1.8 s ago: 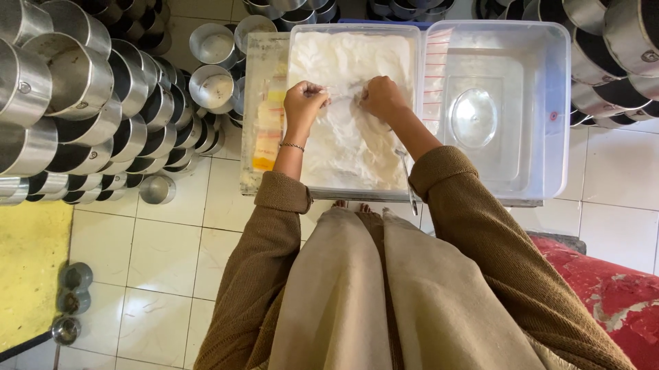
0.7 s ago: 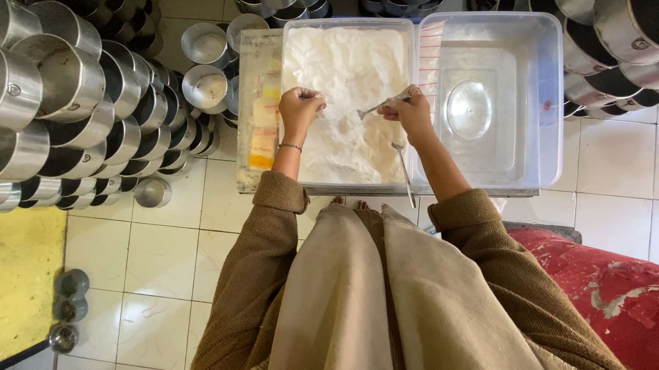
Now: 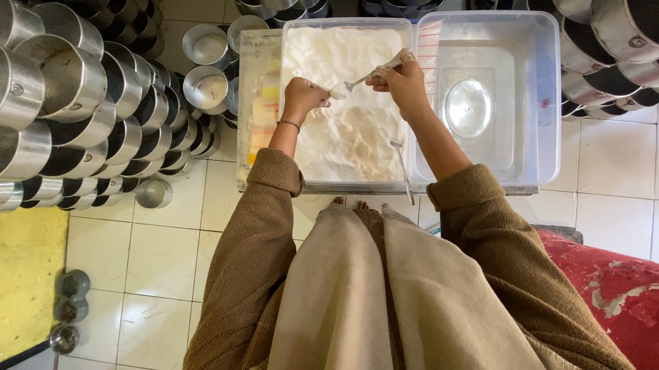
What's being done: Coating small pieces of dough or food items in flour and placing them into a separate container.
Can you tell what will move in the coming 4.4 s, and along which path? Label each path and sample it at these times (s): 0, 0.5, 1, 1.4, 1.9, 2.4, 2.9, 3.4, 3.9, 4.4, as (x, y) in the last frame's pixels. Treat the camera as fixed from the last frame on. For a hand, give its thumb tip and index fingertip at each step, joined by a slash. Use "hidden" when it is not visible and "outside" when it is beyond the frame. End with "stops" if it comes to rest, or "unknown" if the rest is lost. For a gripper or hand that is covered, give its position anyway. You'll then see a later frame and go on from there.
metal spoon: (367, 77) (365, 97) (373, 110) (372, 101) (361, 78) (353, 79) (349, 76) (347, 68) (343, 57) (354, 91)
small clear zip bag with red stripe: (332, 97) (311, 85) (311, 84) (316, 94) (322, 94) (324, 96) (326, 97) (327, 96) (322, 88) (325, 82)
left hand: (326, 93)/(326, 95) (309, 79)/(305, 81) (311, 84)/(305, 75) (312, 91)/(316, 86) (315, 87)/(320, 87) (319, 91)/(319, 87) (320, 92)/(320, 90) (321, 90)/(326, 88) (319, 84)/(321, 83) (315, 76)/(312, 73)
right hand: (383, 66)/(389, 65) (368, 94)/(372, 91) (379, 103)/(384, 102) (387, 91)/(394, 90) (381, 67)/(388, 67) (371, 66)/(381, 67) (361, 61)/(371, 59) (331, 67)/(332, 49) (339, 46)/(338, 29) (343, 75)/(340, 74)

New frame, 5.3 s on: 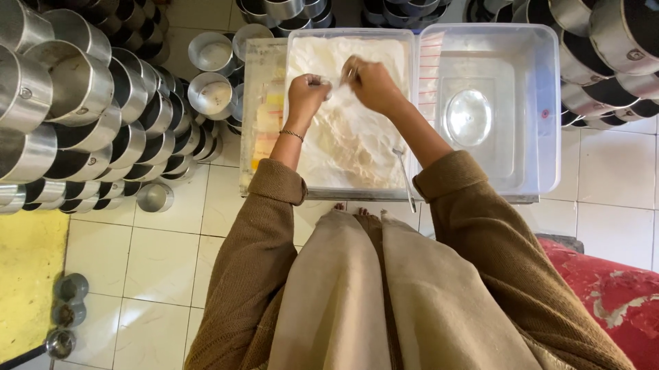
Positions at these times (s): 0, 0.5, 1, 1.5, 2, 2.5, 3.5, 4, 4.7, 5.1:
metal spoon: hidden hidden hidden (378, 87) (378, 103) (373, 105) (387, 78) (370, 75) (349, 73) (337, 77)
small clear zip bag with red stripe: (334, 87) (333, 77) (328, 81) (320, 83) (322, 93) (325, 96) (331, 99) (334, 99) (325, 95) (333, 87)
left hand: (330, 84)/(327, 83) (329, 80)/(325, 73) (322, 75)/(322, 77) (317, 80)/(314, 79) (318, 85)/(312, 84) (319, 88)/(313, 90) (329, 88)/(325, 88) (329, 91)/(328, 87) (326, 83)/(326, 88) (329, 76)/(330, 80)
right hand: (348, 81)/(347, 79) (343, 79)/(344, 75) (351, 73)/(349, 72) (380, 78)/(381, 86) (385, 91)/(381, 96) (386, 89)/(380, 95) (412, 58)/(402, 63) (395, 50)/(386, 55) (363, 40)/(360, 51) (329, 41)/(333, 40)

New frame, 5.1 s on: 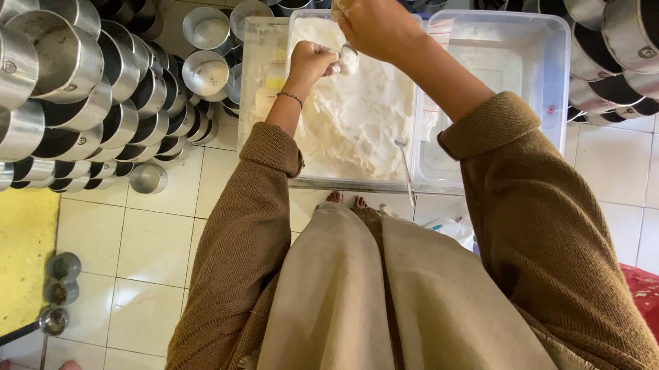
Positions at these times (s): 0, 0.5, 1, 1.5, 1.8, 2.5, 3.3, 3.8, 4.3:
metal spoon: (347, 49) (343, 28) (386, 43) (369, 41) (351, 56) (400, 140) (406, 139) stops
small clear zip bag with red stripe: (339, 67) (333, 54) (331, 49) (331, 55) (335, 67) (333, 71) (352, 71) (354, 70) (348, 71)
left hand: (336, 55)/(336, 59) (329, 46)/(331, 48) (327, 44)/(326, 42) (333, 51)/(331, 50) (334, 56)/(336, 58) (329, 62)/(330, 62) (338, 69)/(345, 65) (347, 62)/(349, 57) (341, 62)/(342, 52)
right hand: (339, 13)/(343, 12) (346, 12)/(348, 10) (395, 13)/(396, 22) (388, 36)/(385, 32) (364, 53)/(364, 49) (408, 129)/(426, 124) (369, 68)/(370, 63) (371, 63)/(371, 62) (357, 78)/(351, 74)

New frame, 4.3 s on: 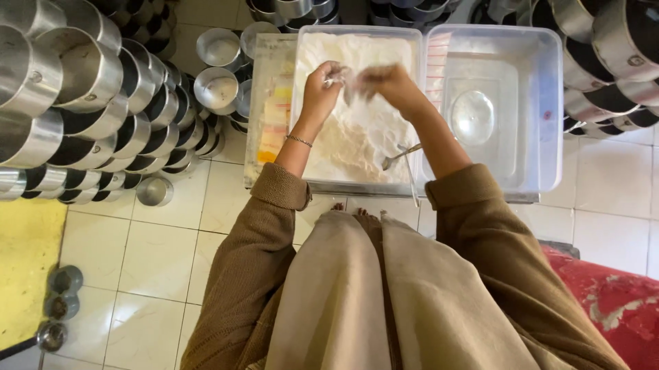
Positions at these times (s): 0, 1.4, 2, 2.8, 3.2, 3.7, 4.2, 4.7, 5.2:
small clear zip bag with red stripe: (349, 86) (350, 66) (348, 73) (348, 71) (348, 69) (360, 63) (354, 78) stops
left hand: (343, 77)/(343, 67) (340, 82)/(339, 63) (330, 84)/(336, 68) (334, 66)/(331, 65) (337, 71)/(335, 62) (344, 92)/(340, 87) (341, 78)/(345, 65) (343, 73)/(347, 67) (345, 72)/(345, 68)
right hand: (358, 93)/(353, 89) (363, 60)/(364, 54) (359, 63)/(363, 58) (371, 89)/(374, 82) (357, 65)/(361, 58) (372, 46)/(378, 46) (359, 67)/(361, 64) stops

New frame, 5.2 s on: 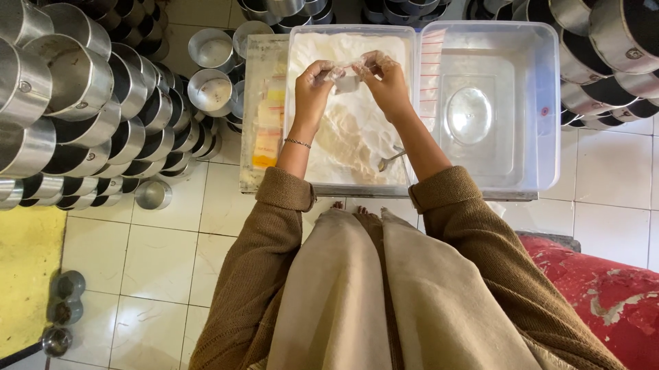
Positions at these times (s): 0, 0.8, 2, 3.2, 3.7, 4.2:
small clear zip bag with red stripe: (347, 78) (434, 96) (428, 139) stops
small clear zip bag with red stripe: hidden hidden hidden (279, 106) (260, 104) (271, 112)
left hand: (338, 72)/(338, 69) (331, 98)/(327, 78) (285, 132)/(288, 119) (273, 105)/(279, 95) (266, 102)/(263, 97) (278, 111)/(268, 116)
right hand: (355, 66)/(359, 65) (432, 93)/(436, 86) (423, 125)/(425, 116) (402, 131)/(399, 133) (363, 138)/(361, 136) (310, 156)/(308, 156)

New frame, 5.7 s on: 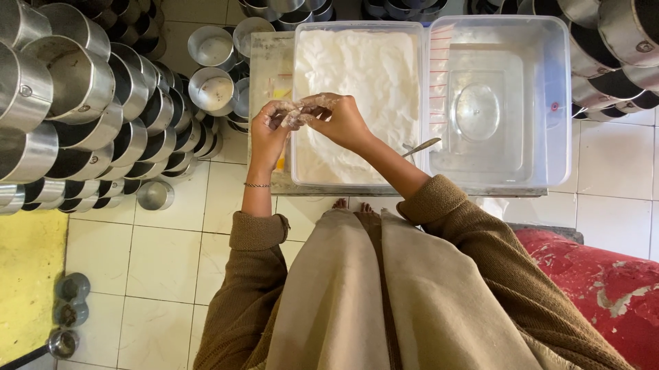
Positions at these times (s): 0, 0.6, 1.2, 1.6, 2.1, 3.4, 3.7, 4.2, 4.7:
small clear zip bag with red stripe: (293, 114) (306, 107) (314, 105) (316, 106) (324, 107) (325, 99) (320, 99) (322, 99) (325, 101)
left hand: (296, 113)/(294, 109) (307, 106)/(307, 99) (317, 101)/(316, 97) (317, 105)/(318, 98) (326, 107)/(322, 94) (323, 97)/(323, 96) stops
right hand: (306, 117)/(301, 104) (318, 107)/(315, 97) (327, 105)/(324, 93) (333, 103)/(327, 94) (333, 96)/(337, 85) (335, 99)/(335, 93) stops

